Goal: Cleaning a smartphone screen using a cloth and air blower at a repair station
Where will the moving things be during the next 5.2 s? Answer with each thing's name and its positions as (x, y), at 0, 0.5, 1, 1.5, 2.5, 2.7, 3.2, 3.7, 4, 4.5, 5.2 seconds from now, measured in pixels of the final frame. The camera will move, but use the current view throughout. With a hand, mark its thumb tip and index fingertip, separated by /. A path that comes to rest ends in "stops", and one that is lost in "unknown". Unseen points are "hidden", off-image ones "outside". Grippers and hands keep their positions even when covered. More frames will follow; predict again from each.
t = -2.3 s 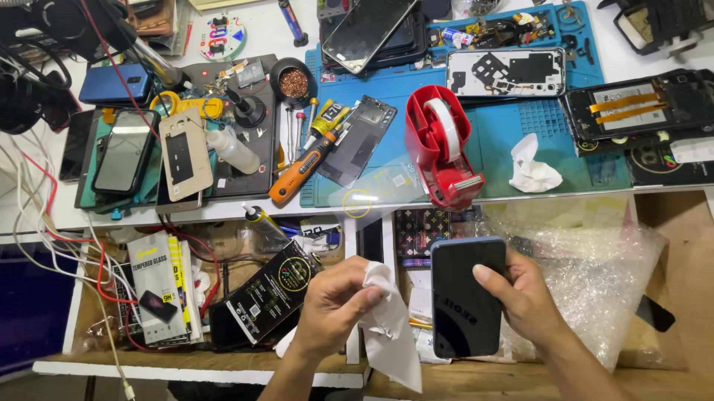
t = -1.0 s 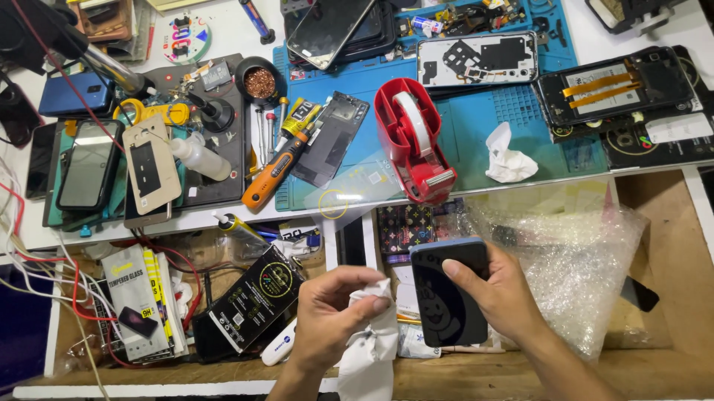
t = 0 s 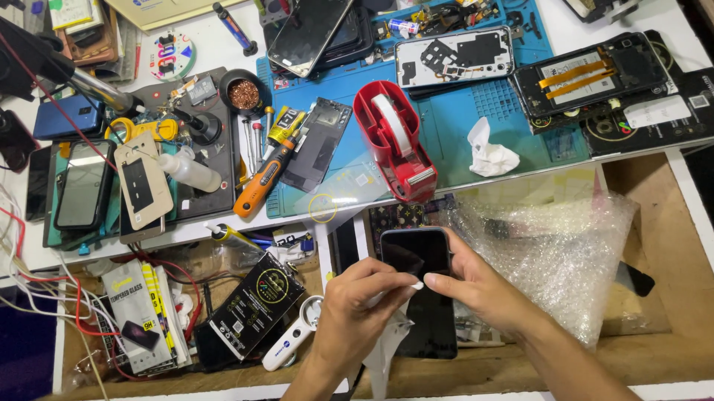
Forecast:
blue smartphone with black screen: (419, 292) (421, 296) (419, 301) (418, 310) (420, 311) (420, 316) (412, 299) (412, 295) (414, 291) (424, 294) (409, 306)
large white cleaning cloth: (386, 340) (374, 326) (366, 311) (363, 307) (365, 307) (378, 312) (330, 348) (343, 341) (365, 338) (300, 313) (241, 318)
left hand: (413, 288)/(417, 280) (414, 260)/(411, 262) (417, 261)/(410, 255) (404, 264)/(404, 258) (417, 268)/(416, 264) (438, 276)/(433, 273) (345, 313)/(337, 309) (360, 296)/(359, 295) (374, 291)/(367, 295) (298, 266)/(296, 263) (400, 249)/(411, 240)
right hand: (423, 276)/(412, 232) (419, 283)/(404, 246) (418, 298)/(399, 262) (412, 306)/(392, 267) (420, 309)/(402, 250) (419, 311)/(400, 293) (425, 297)/(410, 261) (426, 304)/(415, 268) (429, 299)/(417, 266) (438, 285)/(432, 240) (415, 294)/(399, 258)

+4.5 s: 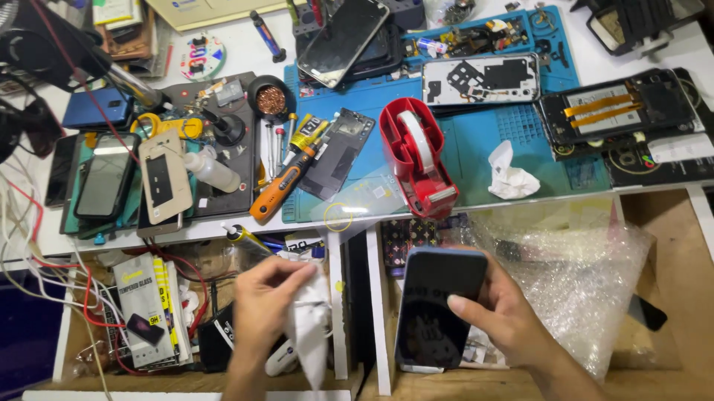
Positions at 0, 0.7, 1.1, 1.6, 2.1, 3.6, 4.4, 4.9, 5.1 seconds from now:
blue smartphone with black screen: (438, 309) (425, 320) (426, 328) (419, 326) (403, 325) (421, 330) (435, 346) (436, 348) (438, 352)
large white cleaning cloth: (309, 317) (248, 321) stops
left hand: (313, 270)/(311, 266) (420, 261)/(431, 253) (435, 272)/(423, 276) (425, 261)/(407, 282) (392, 279)/(409, 285) (412, 301)/(414, 288) (422, 303)/(400, 311) (395, 273)/(412, 263) (406, 304)/(417, 273)
right hand: (453, 300)/(449, 255) (431, 309)/(416, 270) (428, 322)/(411, 269) (426, 329)/(407, 284) (424, 338)/(414, 319) (421, 301)/(410, 314) (418, 326)/(413, 334) (424, 319)/(408, 334) (427, 325)/(413, 331)

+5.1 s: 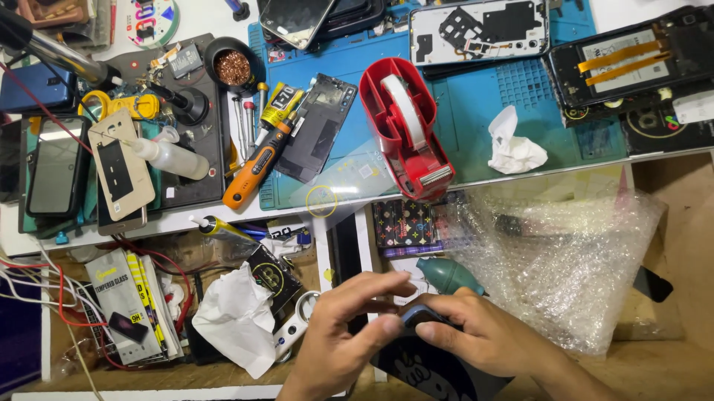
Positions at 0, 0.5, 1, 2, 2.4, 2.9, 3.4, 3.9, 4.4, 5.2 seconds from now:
blue smartphone with black screen: (435, 356) (514, 277) (518, 256) (518, 277) (518, 322) (509, 373) (514, 370) (519, 383) (485, 355) (480, 332)
piece of clear tape: hidden hidden hidden hidden (445, 250) (443, 253) (441, 259) (420, 254) (397, 254) (440, 287)
left hand: (397, 319)/(409, 278) (428, 169)/(439, 180) (448, 168)/(447, 177) (445, 193)/(444, 218) (439, 245)/(445, 246) (445, 254)/(440, 246) (442, 266)/(435, 255) (381, 262)/(409, 226) (384, 264)/(387, 252) (435, 304)/(435, 291)
right hand: (422, 330)/(407, 331) (554, 215)/(529, 193) (576, 207)/(557, 179) (571, 226)/(543, 200) (543, 260)/(485, 225) (527, 315)/(489, 310) (526, 307)/(493, 306) (526, 316)/(488, 311) (495, 303)/(446, 245) (492, 295)/(457, 268)

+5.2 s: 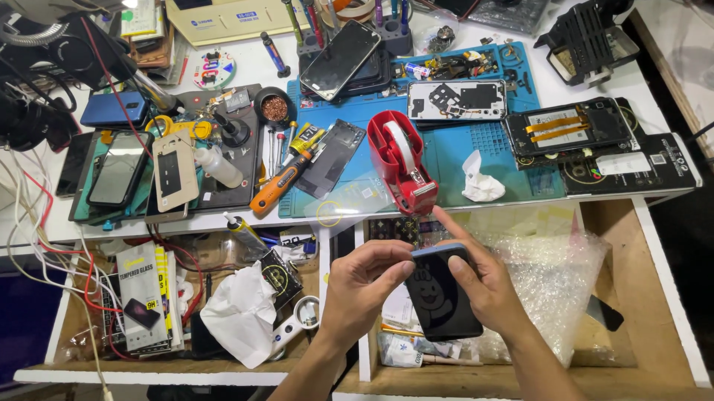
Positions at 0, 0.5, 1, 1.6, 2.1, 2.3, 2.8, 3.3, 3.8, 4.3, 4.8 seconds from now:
blue smartphone with black screen: (443, 293) (441, 294) (438, 298) (439, 302) (449, 298) (449, 298) (448, 298) (441, 281) (452, 277) (450, 278) (483, 242)
left hand: (411, 267)/(411, 258) (411, 265)/(411, 254) (406, 254)/(409, 263) (412, 267)/(405, 269) (420, 261)/(422, 247) (417, 259)/(426, 231) (423, 262)/(425, 253) (415, 233)/(418, 232) (437, 259)/(442, 247) (436, 257)/(440, 247) (407, 189)/(413, 192)
right hand: (451, 260)/(430, 250) (450, 261)/(424, 254) (453, 273)/(435, 266) (452, 276)/(431, 269) (458, 262)/(437, 257) (455, 262)/(435, 257) (456, 255)/(436, 252) (445, 256)/(433, 234) (466, 268)/(461, 247) (464, 268)/(459, 245) (505, 225)/(509, 202)

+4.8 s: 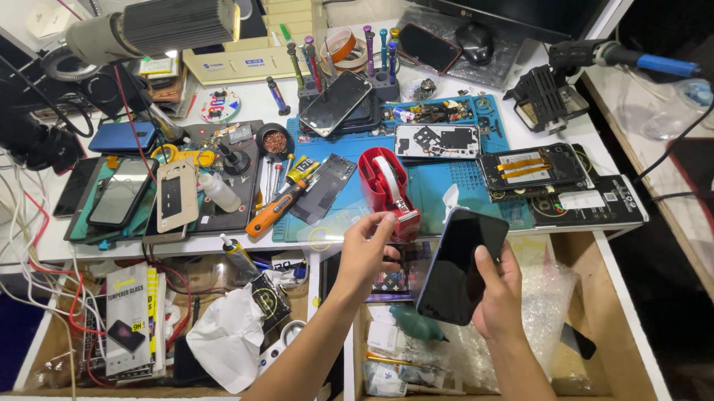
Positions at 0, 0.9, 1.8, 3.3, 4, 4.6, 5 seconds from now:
blue smartphone with black screen: (461, 265) (463, 267) (450, 312) (418, 302) stops
piece of clear tape: hidden (415, 218) (411, 256) (418, 253) (421, 256) stops
left hand: (393, 214)/(398, 218) (420, 222)/(423, 231) (410, 256)/(410, 257) (410, 265)/(411, 262) (415, 267)/(413, 263) stops
right hand: (480, 250)/(483, 230) (481, 249)/(484, 227) (462, 287)/(437, 260) (418, 285)/(413, 268) (416, 289)/(412, 278) (416, 292)/(412, 283) (416, 296)/(412, 288)

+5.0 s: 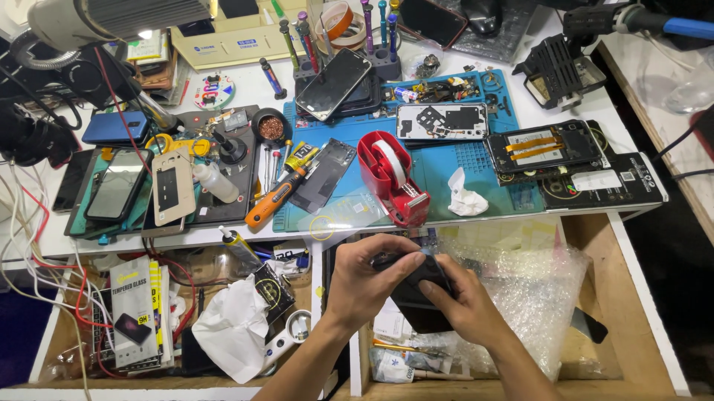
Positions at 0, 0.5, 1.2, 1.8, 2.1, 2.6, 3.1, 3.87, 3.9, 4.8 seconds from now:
blue smartphone with black screen: (418, 290) (419, 296) (416, 300) (416, 296) (420, 297) (417, 298) (423, 301) (424, 298) (422, 298) (455, 254)
piece of clear tape: (427, 250) (423, 254) (423, 264) hidden hidden hidden hidden hidden hidden hidden
left hand: (422, 256)/(418, 254) (412, 255)/(413, 261) (415, 260)/(412, 271) (399, 247)/(385, 211) (418, 264)/(418, 230) (397, 232)/(407, 197) (423, 262)/(427, 216) (429, 279)/(405, 193) (423, 280)/(398, 193) (432, 311)/(435, 291)
right hand: (422, 284)/(418, 275) (420, 292)/(414, 284) (421, 299)/(418, 289) (418, 292)/(412, 281) (422, 292)/(416, 279) (421, 286)/(413, 275) (420, 285)/(414, 270) (425, 283)/(415, 263) (426, 282)/(416, 262) (482, 240)/(475, 227)

